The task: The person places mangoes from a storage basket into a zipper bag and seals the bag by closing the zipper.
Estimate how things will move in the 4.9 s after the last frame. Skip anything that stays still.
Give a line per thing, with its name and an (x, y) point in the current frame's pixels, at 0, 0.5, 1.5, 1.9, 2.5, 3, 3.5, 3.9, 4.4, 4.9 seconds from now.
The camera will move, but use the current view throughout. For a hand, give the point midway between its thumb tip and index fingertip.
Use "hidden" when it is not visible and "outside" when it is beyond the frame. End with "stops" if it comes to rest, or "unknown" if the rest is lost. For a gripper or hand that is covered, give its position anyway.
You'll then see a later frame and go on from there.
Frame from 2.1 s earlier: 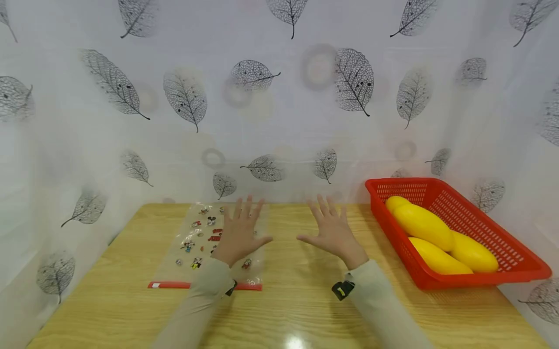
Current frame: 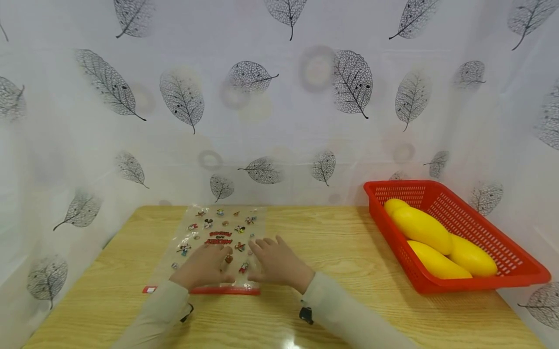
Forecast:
clear cartoon-print bag with red zipper: (211, 245) (211, 246) (215, 245) (218, 245) (220, 247) (226, 250) (231, 251) (233, 252) stops
left hand: (233, 270) (227, 278) (235, 278) (235, 279) (238, 279) (240, 279) (245, 280) (241, 277) (249, 261) (250, 256)
right hand: (247, 260) (241, 273) (252, 287) (256, 284) (264, 279) (270, 272) (280, 264) (282, 261) (278, 259) (277, 245)

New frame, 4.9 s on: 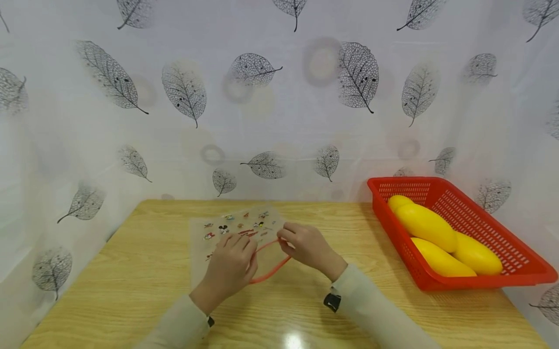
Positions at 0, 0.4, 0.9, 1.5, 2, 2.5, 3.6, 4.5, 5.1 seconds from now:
clear cartoon-print bag with red zipper: (238, 244) (240, 242) (243, 242) (247, 242) (252, 241) (251, 242) (246, 249) (246, 246) (240, 243)
left hand: (252, 252) (251, 247) (257, 254) (263, 242) (270, 239) (268, 240) (273, 248) (280, 234) (275, 224)
right hand: (280, 241) (282, 233) (287, 228) (292, 222) (296, 256) (295, 260) (304, 248) (292, 212) (279, 205)

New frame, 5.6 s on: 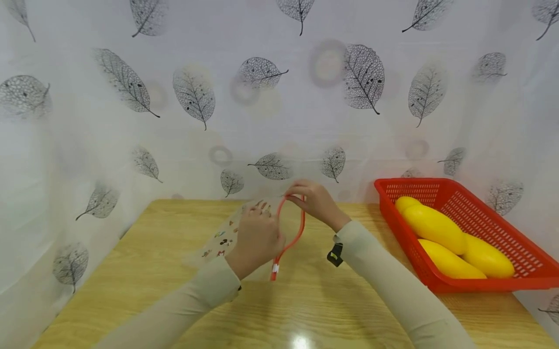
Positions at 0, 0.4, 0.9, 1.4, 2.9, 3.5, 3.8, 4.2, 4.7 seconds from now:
left hand: (273, 234) (270, 225) (272, 225) (266, 221) (276, 222) (271, 225) (271, 224) (270, 226) (268, 228)
right hand: (285, 198) (294, 220) (298, 242) (300, 249) (302, 242) (295, 241) (296, 240) (297, 240) (305, 238)

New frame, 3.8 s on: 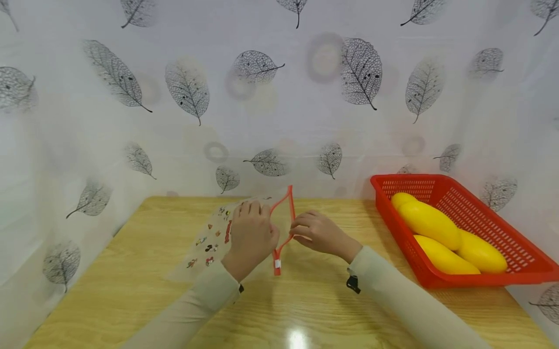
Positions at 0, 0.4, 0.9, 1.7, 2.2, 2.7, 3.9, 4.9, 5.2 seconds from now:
clear cartoon-print bag with red zipper: (232, 240) (234, 239) (242, 238) (244, 238) (241, 238) stops
right hand: (292, 238) (294, 237) (301, 236) (303, 236) (300, 230) (309, 214) (370, 186) (410, 204) (413, 209)

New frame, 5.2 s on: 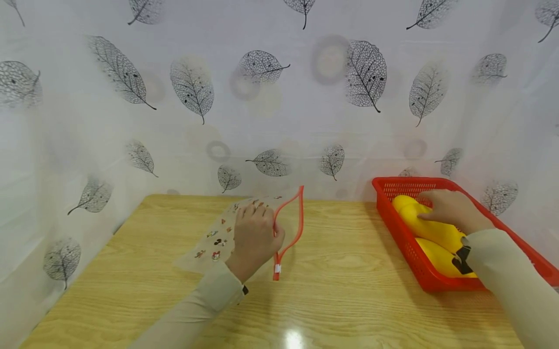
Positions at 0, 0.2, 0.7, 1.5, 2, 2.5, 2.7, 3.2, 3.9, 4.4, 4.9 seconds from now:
yellow mango: (431, 226) (431, 226) (431, 226) (430, 226) (430, 225) (427, 224) (427, 224) (423, 219) (418, 215) stops
right hand: (414, 211) (416, 214) (411, 213) (417, 217) (418, 219) (418, 221) (419, 221) (419, 218) (416, 215) stops

